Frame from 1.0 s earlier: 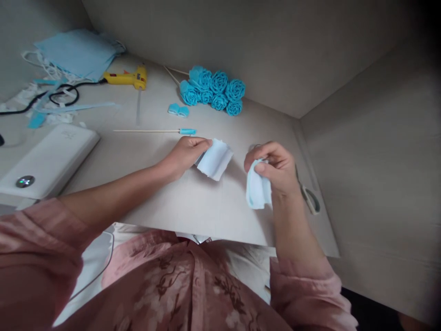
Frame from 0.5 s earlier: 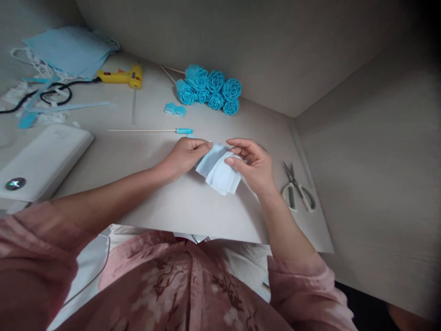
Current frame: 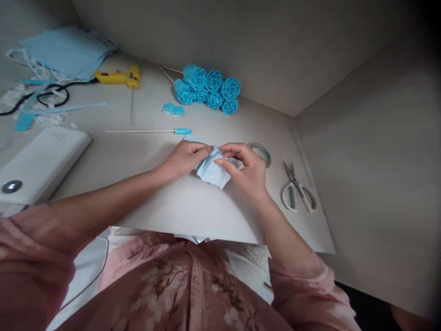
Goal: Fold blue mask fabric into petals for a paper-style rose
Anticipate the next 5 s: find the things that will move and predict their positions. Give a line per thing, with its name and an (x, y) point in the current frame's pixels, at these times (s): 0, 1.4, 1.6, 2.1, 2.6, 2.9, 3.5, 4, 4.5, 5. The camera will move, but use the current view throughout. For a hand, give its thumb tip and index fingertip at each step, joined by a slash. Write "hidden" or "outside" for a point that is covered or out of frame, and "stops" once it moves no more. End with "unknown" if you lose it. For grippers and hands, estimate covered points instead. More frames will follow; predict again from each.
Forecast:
stack of light blue mask fabric pieces: (206, 165) (206, 166) (206, 167) (209, 154) (207, 157) (207, 169) (208, 176) stops
bunch of light blue mask fabric pieces: (220, 172) (220, 171) (219, 172) (218, 171) (231, 163) (230, 160) (231, 158) (232, 159) (230, 162) (235, 157)
left hand: (213, 149)/(201, 162) (216, 152)/(203, 164) (217, 154)/(209, 164) (213, 148)/(203, 158) (210, 148)/(211, 129) (211, 152)/(219, 153) (222, 163)/(216, 167) (220, 163)/(218, 166) (222, 162)/(217, 166) (224, 164)/(219, 165)
right hand: (216, 160)/(219, 149) (219, 156)/(225, 158) (220, 156)/(224, 158) (219, 160)/(228, 162) (235, 149)/(241, 138) (233, 147)/(237, 136) (233, 144)/(233, 137) (227, 145)/(226, 141) (222, 150)/(219, 144) (229, 141)/(226, 138)

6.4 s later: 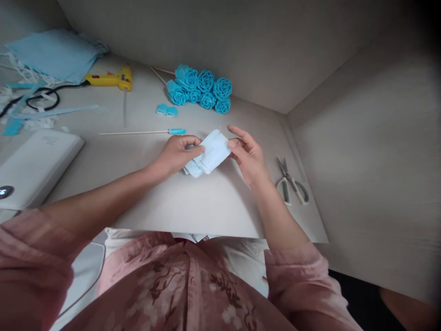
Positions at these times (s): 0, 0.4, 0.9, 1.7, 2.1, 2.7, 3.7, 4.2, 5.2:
stack of light blue mask fabric pieces: (194, 167) (197, 173) (199, 174) (203, 176) (204, 177) (210, 176) (209, 153) (205, 143) (199, 154)
bunch of light blue mask fabric pieces: (214, 151) (216, 161) (219, 155) (221, 152) (231, 144) (242, 139) (219, 183) (215, 162) (247, 173)
left hand: (207, 149)/(200, 154) (209, 157)/(205, 162) (213, 152)/(206, 162) (212, 160)/(210, 163) (214, 164)/(213, 170) (215, 173)/(223, 162) (207, 150)/(206, 132) (205, 140)/(202, 125) (199, 143)/(201, 130)
right hand: (229, 142)/(227, 128) (218, 152)/(216, 132) (226, 144)/(223, 135) (227, 143)/(229, 143) (239, 136)/(241, 137) (249, 131)/(244, 129) (221, 177)/(214, 178) (218, 157)/(215, 156) (244, 159)/(235, 162)

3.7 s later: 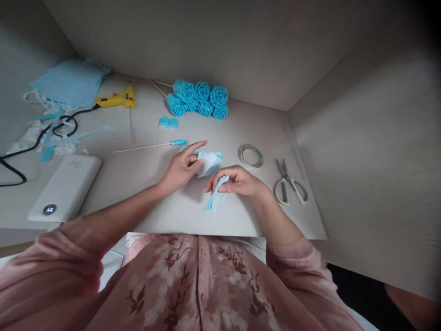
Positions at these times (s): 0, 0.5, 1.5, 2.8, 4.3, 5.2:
stack of light blue mask fabric pieces: (209, 163) (204, 155) (200, 163) (214, 162) (223, 171) (218, 142)
bunch of light blue mask fabric pieces: (216, 193) (213, 172) (242, 182) (222, 175) (227, 174) (220, 143)
left hand: (206, 161)/(205, 143) (203, 154)/(200, 137) (199, 154)/(201, 140) (209, 168)/(207, 141) (205, 163)/(211, 152) (221, 147)/(214, 141)
right hand: (217, 189)/(213, 188) (216, 169)/(214, 166) (238, 171)/(232, 171) (223, 156)/(224, 156) (228, 169)/(225, 165) (224, 146)/(223, 131)

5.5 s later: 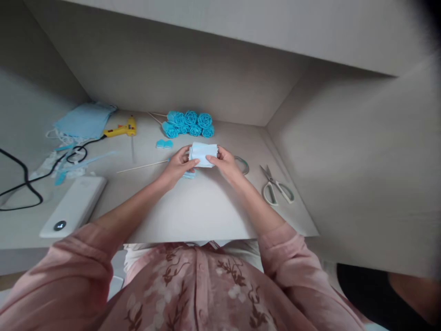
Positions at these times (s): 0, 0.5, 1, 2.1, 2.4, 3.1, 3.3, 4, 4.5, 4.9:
stack of light blue mask fabric pieces: (203, 154) (200, 165) (198, 164) (198, 170) (200, 172) (197, 167) (195, 167) (196, 177) (197, 177) (200, 167)
bunch of light blue mask fabric pieces: (204, 155) (201, 166) (200, 165) (200, 170) (202, 171) (232, 164) (212, 171) (204, 172) (204, 172) (204, 175)
left hand: (202, 161)/(197, 149) (198, 164)/(195, 154) (200, 166)/(195, 153) (195, 163)/(195, 166) (197, 164)/(198, 167) (192, 160)/(193, 165) (194, 160)/(195, 166) (197, 165)/(203, 167) stops
right hand: (206, 157)/(207, 152) (203, 165)/(205, 154) (210, 159)/(209, 157) (210, 161)/(208, 164) (208, 161)/(207, 159) (237, 149)/(237, 148) (218, 160)/(217, 155) (209, 163)/(205, 156) (209, 163)/(205, 158) (210, 169)/(210, 169)

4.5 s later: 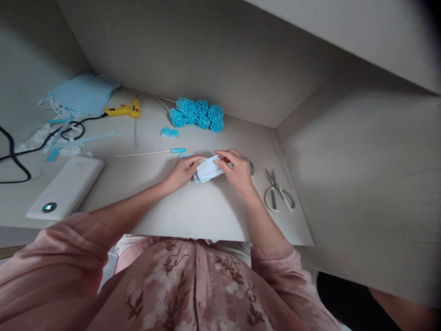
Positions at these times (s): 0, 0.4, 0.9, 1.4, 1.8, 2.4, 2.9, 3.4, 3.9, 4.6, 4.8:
stack of light blue mask fabric pieces: (202, 173) (206, 162) (200, 174) (200, 173) (201, 175) (206, 164) (203, 171) (205, 174) (204, 175) (210, 171) (208, 166)
bunch of light blue mask fabric pieces: (210, 168) (211, 172) (211, 171) (211, 171) (211, 171) (243, 158) (209, 169) (210, 166) (211, 167) (229, 151) (271, 162)
left hand: (205, 161)/(208, 164) (204, 158)/(207, 162) (205, 161)/(209, 162) (207, 160)/(210, 162) (208, 161)/(209, 164) (203, 154)/(201, 161) (205, 158)/(206, 159) (205, 162)/(209, 159) (207, 163)/(210, 157) (209, 166)/(209, 155) (205, 162)/(206, 153)
right hand: (216, 160)/(213, 153) (218, 166)/(218, 166) (216, 161)/(214, 151) (217, 158)/(214, 150) (217, 157)/(216, 159) (255, 146)/(254, 143) (216, 159)/(217, 157) (217, 158)/(216, 150) (220, 156)/(220, 156) (245, 146)/(244, 148) (262, 144)/(257, 145)

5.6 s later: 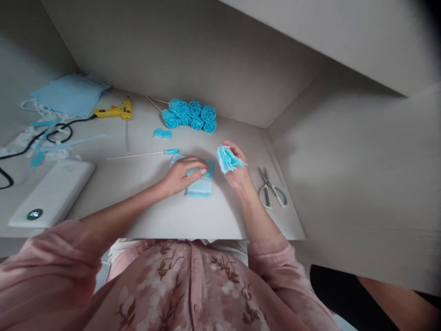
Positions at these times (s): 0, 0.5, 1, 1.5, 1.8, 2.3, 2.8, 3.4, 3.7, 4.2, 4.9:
bunch of light blue mask fabric pieces: (229, 159) (211, 166) (219, 162) (236, 148) (239, 146) (213, 170) (205, 177) (226, 155) (202, 166) (204, 162) (202, 161)
single light blue mask fabric piece: (209, 168) (209, 168) (209, 168) (212, 175) (216, 147) (204, 144) (204, 159) (192, 151) (196, 150) (200, 158) (202, 157)
left hand: (206, 171)/(209, 173) (203, 162)/(199, 167) (197, 157)/(201, 160) (209, 175)/(211, 176) (210, 144)/(207, 145) (194, 142)/(192, 133) (201, 152)/(203, 140) (190, 149)/(185, 147) (196, 154)/(193, 151) (202, 158)/(204, 149) (201, 156)/(199, 143)
right hand: (225, 149)/(223, 144) (217, 153)/(215, 147) (227, 150)/(224, 146) (240, 142)/(235, 137) (242, 142)/(237, 137) (217, 159)/(208, 150) (206, 162)/(206, 164) (228, 148)/(225, 139) (209, 160)/(209, 148) (212, 156)/(214, 145) (210, 157)/(215, 144)

